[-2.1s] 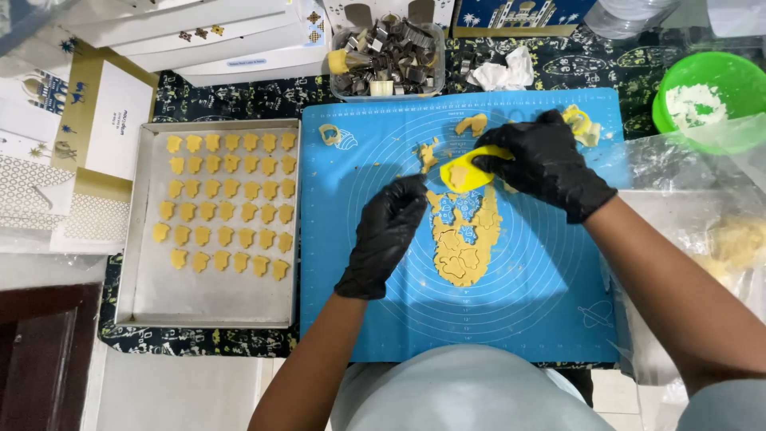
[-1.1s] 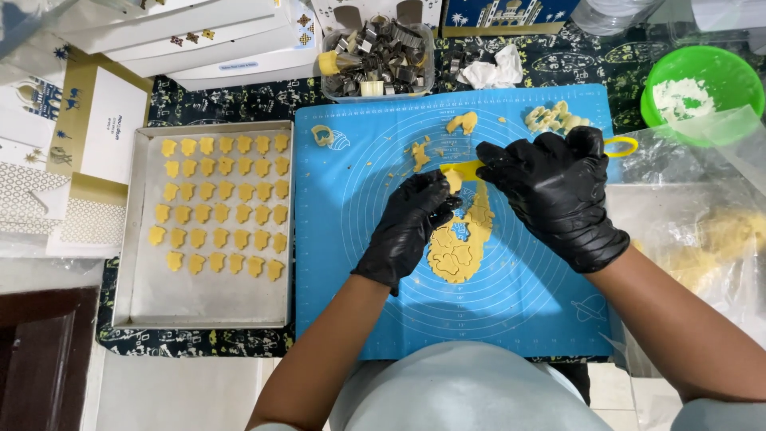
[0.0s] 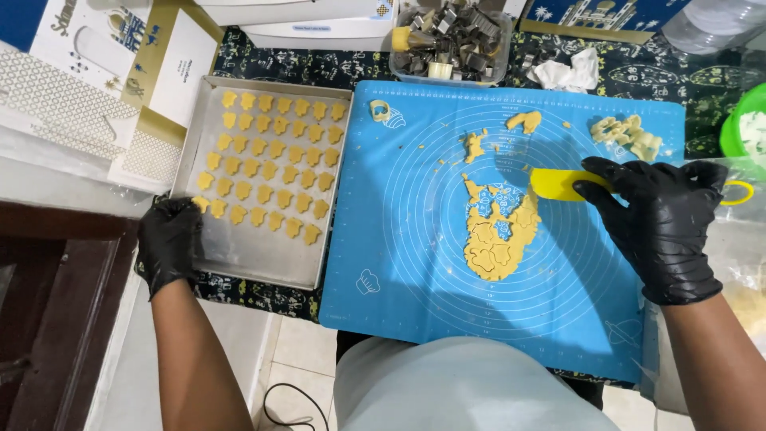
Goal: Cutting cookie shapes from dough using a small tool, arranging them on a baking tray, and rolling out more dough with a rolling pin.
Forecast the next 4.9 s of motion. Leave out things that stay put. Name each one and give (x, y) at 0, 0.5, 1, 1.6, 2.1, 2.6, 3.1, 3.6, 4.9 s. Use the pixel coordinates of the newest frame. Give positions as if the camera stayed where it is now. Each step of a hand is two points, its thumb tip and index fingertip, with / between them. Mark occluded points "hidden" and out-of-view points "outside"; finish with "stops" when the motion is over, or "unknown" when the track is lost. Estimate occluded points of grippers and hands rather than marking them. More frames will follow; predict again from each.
yellow spatula: (604, 187) (608, 189) (589, 169) (636, 159) (602, 196) (593, 203) (586, 205) (571, 209) (616, 186)
small cut-out dough cookie: hidden hidden hidden hidden hidden hidden hidden (526, 217) (520, 187)
left hand: (195, 211)/(195, 205) (189, 206)/(189, 205) (462, 220)/(449, 186) (438, 208)/(440, 180) (442, 202)/(442, 178) (442, 201)/(445, 175) (450, 198)/(456, 174) (457, 194)/(468, 170) (513, 199)/(510, 164)
right hand: (581, 182)/(589, 160) (586, 183)/(597, 162) (562, 177)/(561, 157) (611, 167)/(605, 152) (585, 203)/(590, 179) (580, 202)/(579, 185) (569, 203)/(571, 189) (554, 207)/(556, 193) (588, 180)/(600, 164)

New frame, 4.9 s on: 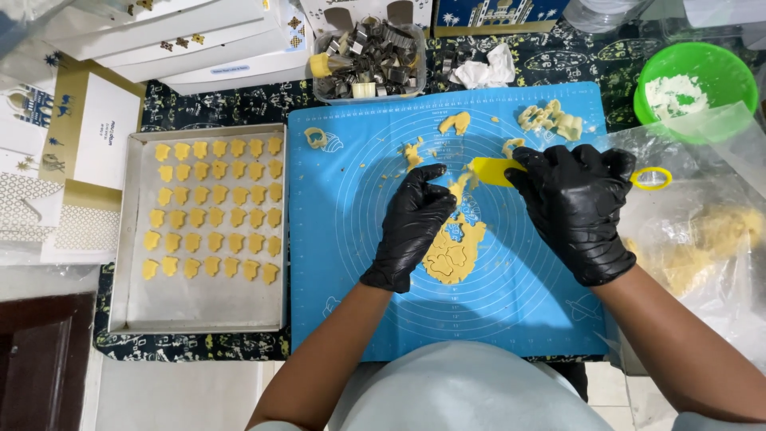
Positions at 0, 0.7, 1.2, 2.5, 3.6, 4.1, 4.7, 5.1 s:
yellow spatula: (539, 175) (542, 194) (541, 196) (548, 199) (553, 193) (545, 191) (487, 186) (470, 197)
small cut-out dough cookie: (457, 189) (259, 176) (137, 167) (150, 173) hidden (150, 177) stops
left hand: (452, 202)/(444, 169) (246, 195)/(244, 171) (135, 175)/(136, 165) (145, 173)/(144, 172) (143, 169)/(143, 154) (397, 242)/(395, 209) stops
right hand: (514, 173)/(520, 157) (518, 191)/(525, 173) (522, 192)/(529, 174) (528, 195)/(537, 177) (534, 189)/(540, 173) (527, 197)/(527, 175) (468, 196)/(464, 180) (444, 217)/(441, 204)

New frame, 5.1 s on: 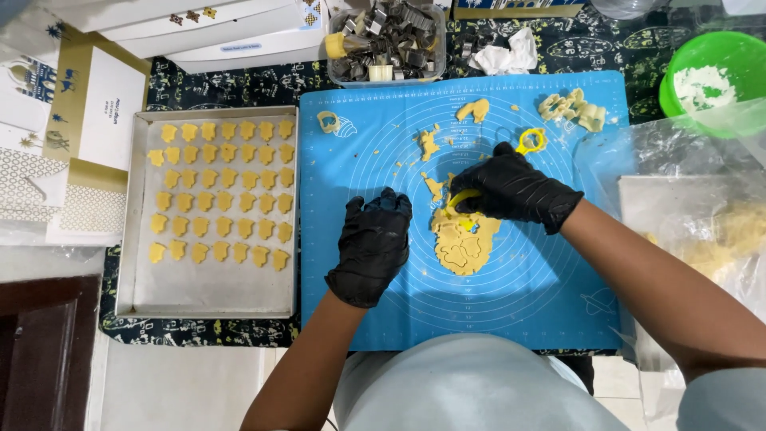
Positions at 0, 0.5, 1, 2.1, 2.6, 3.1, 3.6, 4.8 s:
yellow spatula: (485, 187) (494, 176) (510, 167) (529, 175) (538, 178) (539, 179) (543, 167) (544, 204)
small cut-out dough cookie: hidden (450, 192) (454, 194) (153, 178) stops
left hand: (402, 228)/(401, 201) (414, 200)/(417, 174) (444, 197)/(438, 173) (144, 181)/(134, 172) (146, 178)/(140, 169) (121, 176)/(131, 170) (329, 186)/(329, 158) (417, 236)/(410, 205)
right hand: (457, 206)/(454, 193) (474, 178)/(473, 158) (489, 169)/(493, 151) (511, 173)/(509, 157) (519, 174)/(517, 160) (520, 174)/(518, 158) (522, 163)/(522, 149) (524, 204)/(522, 188)

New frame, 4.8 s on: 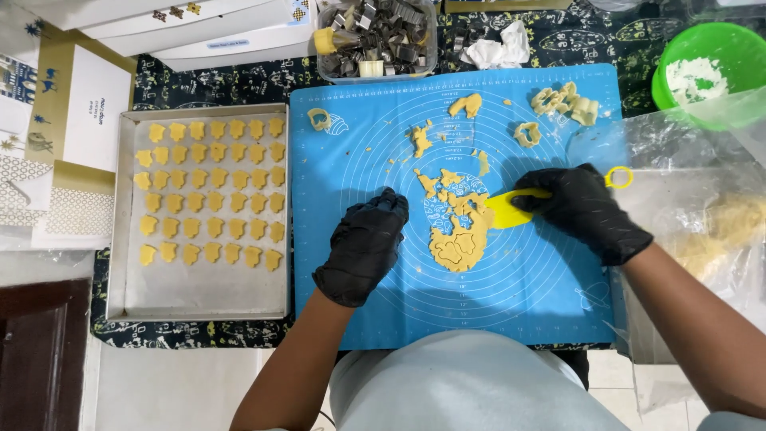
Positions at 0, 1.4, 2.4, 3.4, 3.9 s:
yellow spatula: (536, 200) (511, 216) (519, 180) (521, 180) (526, 178)
small cut-out dough cookie: hidden hidden (465, 195) (460, 188) (349, 187)
rolled cookie dough with cut-outs: (458, 237) (458, 236) (463, 214) (470, 209) (453, 215)
left hand: (409, 234)/(402, 203) (409, 240)/(401, 197) (447, 207)/(441, 178) (463, 201)/(441, 160) (350, 194)/(323, 159)
right hand: (516, 200)/(514, 184) (493, 214)/(482, 192) (522, 176)/(512, 161) stops

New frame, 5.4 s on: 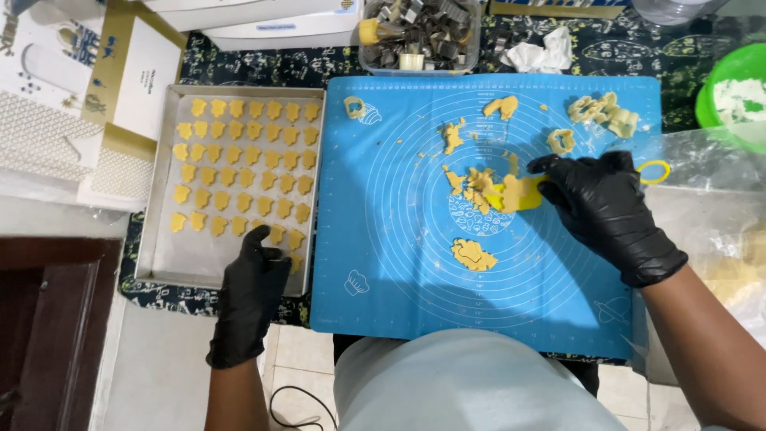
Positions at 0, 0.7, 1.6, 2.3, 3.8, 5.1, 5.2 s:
yellow spatula: (551, 188) (667, 154) (600, 196) stops
left hand: (286, 261)/(268, 229) (460, 165)/(448, 116) (491, 190)/(511, 163) (386, 165)/(369, 132) (480, 214)/(485, 167) (486, 142)/(500, 113) (482, 135)/(496, 109)
right hand: (553, 182)/(536, 166) (663, 149)/(662, 124) (599, 189)/(584, 172) (528, 130)/(520, 109) (509, 169)/(490, 156) (494, 144)/(482, 138) (477, 141)/(469, 135)

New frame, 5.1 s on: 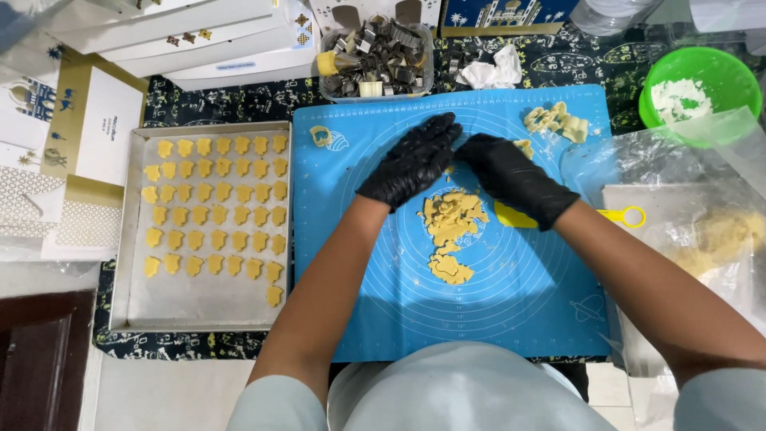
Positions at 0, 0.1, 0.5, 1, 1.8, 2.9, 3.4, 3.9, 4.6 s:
rolled cookie dough with cut-outs: (452, 230) (452, 230) (452, 230) (452, 230) (452, 230) (450, 237) (444, 244) (442, 238) (446, 231)
left hand: (451, 159)/(461, 130) (446, 152)/(458, 126) (440, 133)/(456, 115) (403, 110)/(439, 105) (396, 136)/(439, 119) (446, 288)/(430, 208) (450, 282)/(430, 205) (451, 288)/(439, 210) (435, 255)/(437, 194)
right hand: (458, 161)/(446, 156) (441, 160)/(433, 154) (467, 187)/(460, 183) (474, 204)/(454, 193) (440, 136)/(438, 141) (472, 198)/(466, 200) (455, 292)/(446, 209) (446, 249)/(446, 216) (439, 255)/(444, 201)

